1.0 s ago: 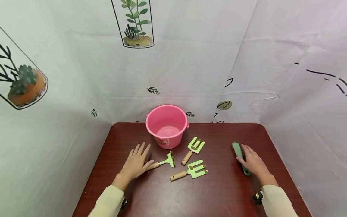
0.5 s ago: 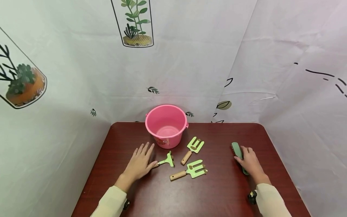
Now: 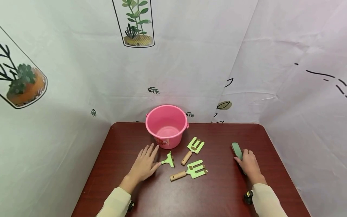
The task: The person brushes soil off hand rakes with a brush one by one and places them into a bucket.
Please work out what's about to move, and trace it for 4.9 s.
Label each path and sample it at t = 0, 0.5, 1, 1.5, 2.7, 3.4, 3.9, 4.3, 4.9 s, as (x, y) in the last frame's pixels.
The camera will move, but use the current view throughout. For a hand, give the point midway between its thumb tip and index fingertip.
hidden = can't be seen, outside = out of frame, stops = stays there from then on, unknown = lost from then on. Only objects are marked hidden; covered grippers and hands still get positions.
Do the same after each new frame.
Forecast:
green scrub brush: (240, 157) (240, 156) (239, 154) (240, 153) (237, 144) stops
left hand: (156, 156) (158, 159) (159, 161) (157, 162) (157, 166) (155, 167) (155, 165) (155, 162) (157, 159)
right hand: (239, 158) (241, 160) (241, 158) (241, 156) (238, 147) stops

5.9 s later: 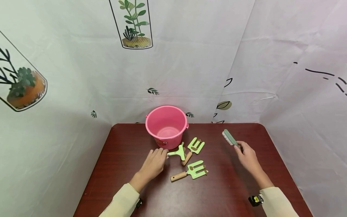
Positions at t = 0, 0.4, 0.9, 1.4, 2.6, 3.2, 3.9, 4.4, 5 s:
green scrub brush: (234, 142) (230, 141) (226, 140) (220, 138) (212, 137) (210, 137) (213, 138) (215, 139) (220, 138)
green hand rake with wooden handle: (170, 154) (173, 150) (176, 143) (179, 139) (184, 133) stops
left hand: (163, 156) (167, 153) (170, 146) (173, 141) (176, 133) stops
right hand: (235, 145) (232, 144) (227, 142) (220, 140) (211, 139) (210, 139) (213, 140) (215, 141) (220, 141)

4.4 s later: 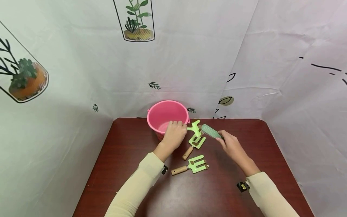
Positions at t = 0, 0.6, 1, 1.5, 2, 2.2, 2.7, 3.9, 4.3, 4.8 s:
green scrub brush: (216, 135) (222, 134) (219, 134) (213, 135) (211, 135) (212, 135) (214, 135) hidden (218, 135) (224, 135)

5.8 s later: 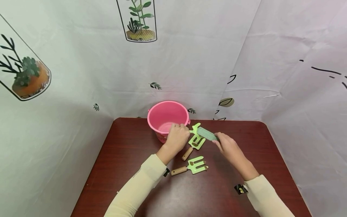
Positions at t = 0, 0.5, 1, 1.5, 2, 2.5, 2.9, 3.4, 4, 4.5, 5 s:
green scrub brush: (212, 137) (212, 138) (214, 137) (219, 137) (221, 138) (217, 136) (210, 137) (210, 135) (212, 135) stops
right hand: (213, 140) (213, 141) (215, 140) (220, 140) (222, 141) (218, 139) (211, 139) (210, 138) (213, 138) stops

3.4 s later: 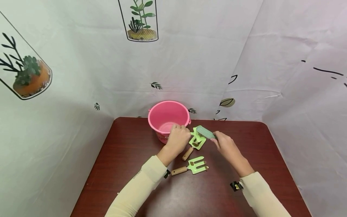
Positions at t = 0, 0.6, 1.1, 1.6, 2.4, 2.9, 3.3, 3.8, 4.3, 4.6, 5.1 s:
green scrub brush: (210, 136) (213, 135) (214, 135) (215, 136) (219, 136) (213, 136) (209, 138) (211, 137) (213, 137) (214, 137) (218, 136)
right hand: (211, 139) (213, 138) (214, 139) (216, 139) (220, 139) (214, 139) (210, 141) (212, 141) (214, 140) (215, 140) (219, 139)

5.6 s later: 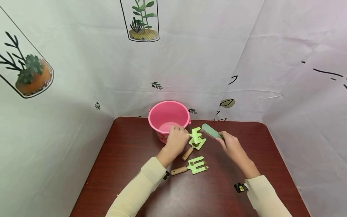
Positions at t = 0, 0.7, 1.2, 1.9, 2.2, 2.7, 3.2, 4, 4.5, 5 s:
green scrub brush: (216, 135) (209, 138) (213, 138) (218, 137) (211, 137) (207, 137) (209, 137) (222, 137) (213, 137) (207, 137)
right hand: (216, 138) (210, 141) (214, 141) (219, 140) (212, 139) (208, 141) (210, 141) (224, 140) (214, 140) (208, 141)

